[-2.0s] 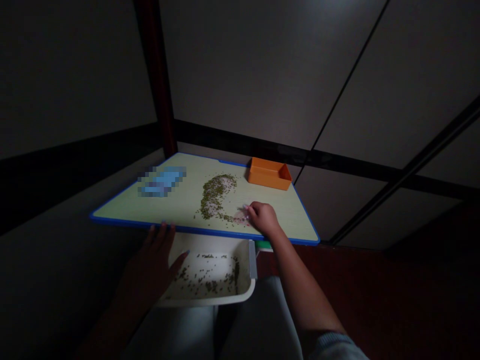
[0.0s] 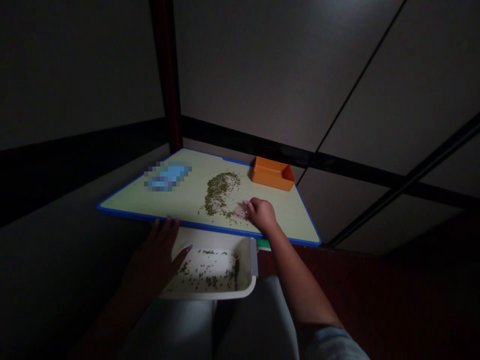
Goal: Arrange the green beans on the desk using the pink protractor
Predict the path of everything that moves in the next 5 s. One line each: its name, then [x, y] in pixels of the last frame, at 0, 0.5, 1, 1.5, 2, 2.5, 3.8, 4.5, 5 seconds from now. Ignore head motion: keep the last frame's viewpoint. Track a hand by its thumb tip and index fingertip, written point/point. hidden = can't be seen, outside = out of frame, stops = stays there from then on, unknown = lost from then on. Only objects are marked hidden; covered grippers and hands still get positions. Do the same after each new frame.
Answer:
pink translucent protractor: [241, 210] [240, 210] [239, 212] [236, 211] [237, 213] [234, 214] [233, 218] [232, 218] [237, 216]
right hand: [247, 202]/[248, 208] [247, 202]/[247, 209] [244, 204]/[245, 210] [242, 203]/[244, 209] [242, 206]/[243, 212] [239, 205]/[242, 211] [240, 209]/[238, 209] [237, 210]/[239, 212] [242, 208]/[244, 212]

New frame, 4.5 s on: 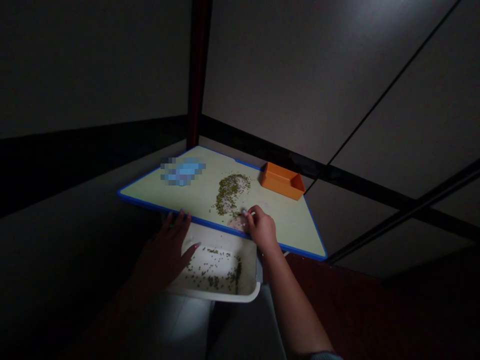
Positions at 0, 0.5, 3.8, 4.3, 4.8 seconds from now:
pink translucent protractor: [240, 220] [245, 218] [280, 211] [277, 207] [280, 204]
pile of small green beans: [229, 195] [228, 195] [241, 195] stops
right hand: [247, 213]/[247, 215] [251, 211]/[252, 215] [293, 206]/[277, 220] [284, 206]/[271, 209] [271, 213]/[277, 201]

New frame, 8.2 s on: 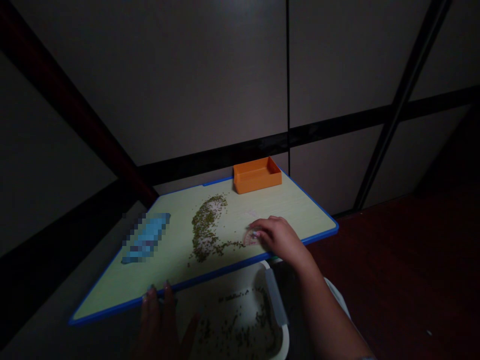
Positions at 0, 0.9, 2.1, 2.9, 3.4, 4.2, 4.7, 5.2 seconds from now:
pink translucent protractor: [251, 238] [247, 242] [245, 249] [243, 249] [244, 249] [243, 250] [257, 230] [250, 237]
right hand: [257, 233]/[249, 229] [256, 238]/[246, 233] [252, 243]/[242, 238] [251, 244]/[239, 241] [251, 243]/[239, 239] [249, 244]/[237, 243] [266, 228]/[258, 222] [258, 233]/[250, 226]

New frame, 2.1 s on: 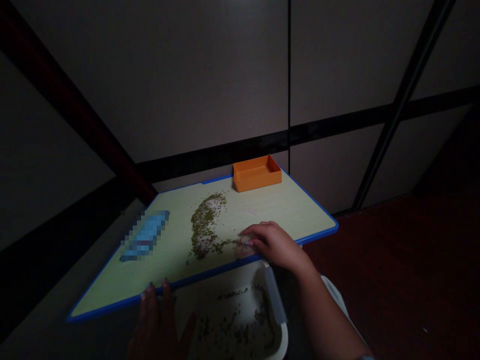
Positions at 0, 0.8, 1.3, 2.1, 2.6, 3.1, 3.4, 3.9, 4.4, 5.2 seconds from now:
pink translucent protractor: [245, 247] [243, 248] [243, 247] [242, 249] [257, 229] [249, 235] [247, 238] [252, 235] stops
right hand: [251, 242]/[241, 236] [250, 243]/[238, 239] [250, 241]/[239, 238] [249, 243]/[236, 241] [265, 227]/[257, 220] [258, 232]/[249, 225] [255, 236]/[246, 230] [260, 233]/[252, 226] stops

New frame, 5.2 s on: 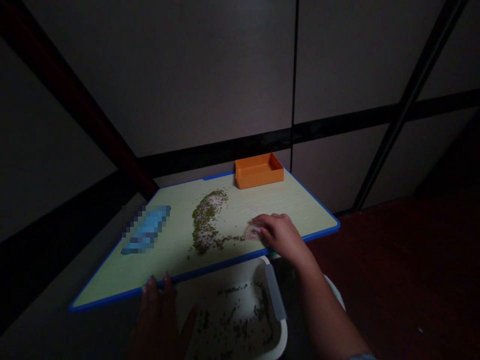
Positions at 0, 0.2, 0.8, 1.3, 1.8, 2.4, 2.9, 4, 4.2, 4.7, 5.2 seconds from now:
pink translucent protractor: [252, 232] [251, 232] [251, 230] [246, 228] [250, 234] [248, 239] [246, 244] [245, 245] [247, 242] [250, 230] [247, 236]
right hand: [260, 229]/[252, 223] [259, 230]/[251, 224] [260, 228]/[252, 222] [255, 227]/[246, 222] [258, 229]/[249, 227] [255, 235]/[245, 232] [253, 239]/[243, 235] [253, 240]/[243, 237] [255, 238]/[245, 234] [258, 229]/[250, 223] [256, 233]/[246, 227]

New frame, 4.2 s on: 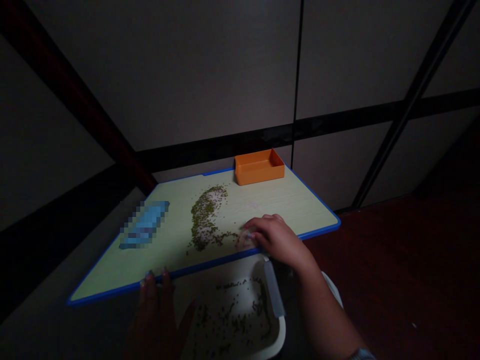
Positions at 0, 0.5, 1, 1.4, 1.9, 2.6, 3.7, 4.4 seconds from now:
pink translucent protractor: [246, 238] [249, 226] [246, 232] [243, 234] [242, 241] [244, 238] [248, 230] [246, 230]
right hand: [254, 234]/[244, 230] [257, 226]/[249, 219] [255, 230]/[245, 224] [252, 230]/[242, 225] [250, 236]/[240, 230] [253, 233]/[242, 228] [258, 227]/[250, 222] [255, 228]/[247, 223]

